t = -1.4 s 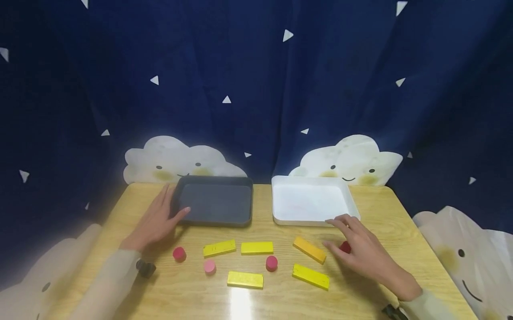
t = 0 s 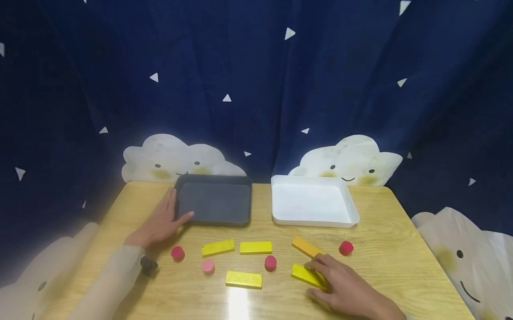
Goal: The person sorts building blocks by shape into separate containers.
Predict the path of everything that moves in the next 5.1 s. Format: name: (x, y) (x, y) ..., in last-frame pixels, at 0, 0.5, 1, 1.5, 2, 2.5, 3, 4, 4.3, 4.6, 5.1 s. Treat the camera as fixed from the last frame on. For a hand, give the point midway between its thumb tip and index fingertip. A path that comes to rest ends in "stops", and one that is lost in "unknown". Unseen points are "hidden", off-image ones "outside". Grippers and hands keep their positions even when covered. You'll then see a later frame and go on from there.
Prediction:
yellow rectangular block: (309, 276) (309, 276) (309, 275) (310, 275) (309, 275) (304, 262) (292, 232) (245, 189) (237, 185) stops
right hand: (306, 280) (311, 282) (308, 278) (308, 276) (307, 275) (302, 262) (292, 232) (249, 188) (239, 185) stops

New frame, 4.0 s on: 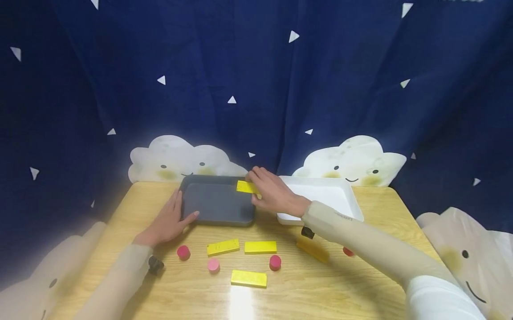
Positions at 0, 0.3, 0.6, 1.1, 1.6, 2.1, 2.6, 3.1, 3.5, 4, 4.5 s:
yellow rectangular block: (250, 188) (241, 185) (238, 183) (238, 184) (239, 185) stops
right hand: (253, 188) (244, 185) (241, 185) (241, 185) (242, 185) (243, 185) (243, 186) (244, 185) (246, 186) (260, 190) (281, 201)

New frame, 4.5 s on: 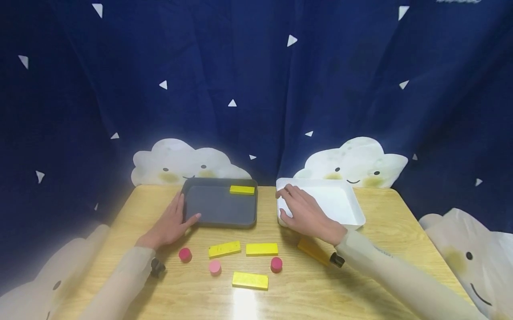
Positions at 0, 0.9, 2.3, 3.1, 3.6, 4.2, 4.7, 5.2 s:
orange rectangular block: (314, 251) (314, 251) (314, 251) (313, 250) (314, 253) (316, 263) (319, 269) (319, 268)
right hand: (281, 203) (304, 222) (308, 245) (309, 247) (310, 252) (313, 262) (317, 268) (316, 267)

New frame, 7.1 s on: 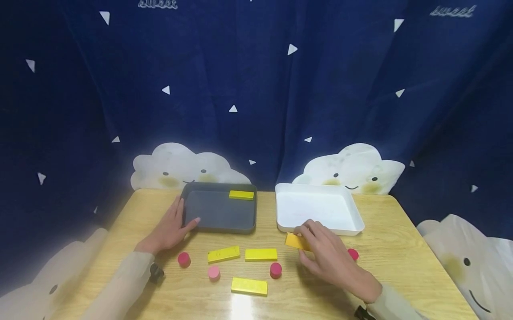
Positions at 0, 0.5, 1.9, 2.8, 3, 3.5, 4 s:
orange rectangular block: (303, 244) (295, 219) (247, 191) (218, 185) (215, 186) (209, 188) (208, 190)
right hand: (301, 242) (293, 217) (248, 190) (221, 185) (217, 186) (210, 188) (209, 187)

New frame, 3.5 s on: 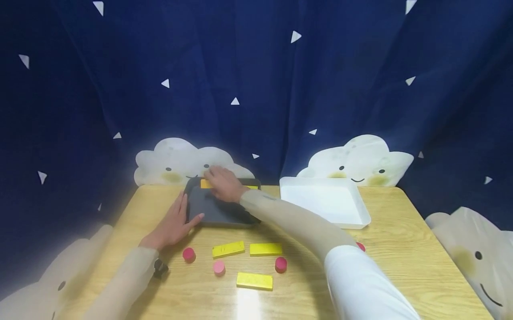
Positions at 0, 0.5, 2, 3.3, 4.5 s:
right hand: (213, 183) (212, 183) (212, 184) (213, 185) (223, 202)

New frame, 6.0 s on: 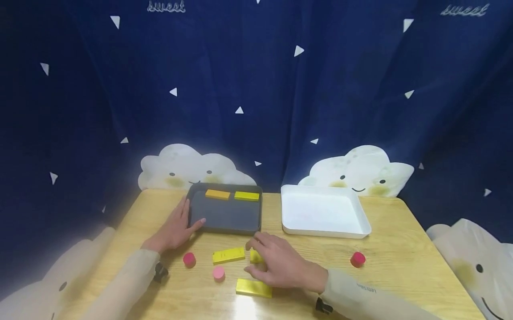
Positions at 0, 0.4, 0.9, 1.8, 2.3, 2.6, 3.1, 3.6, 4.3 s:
right hand: (249, 259) (252, 271) (253, 280) (253, 287) (256, 288) (255, 288) (256, 291) stops

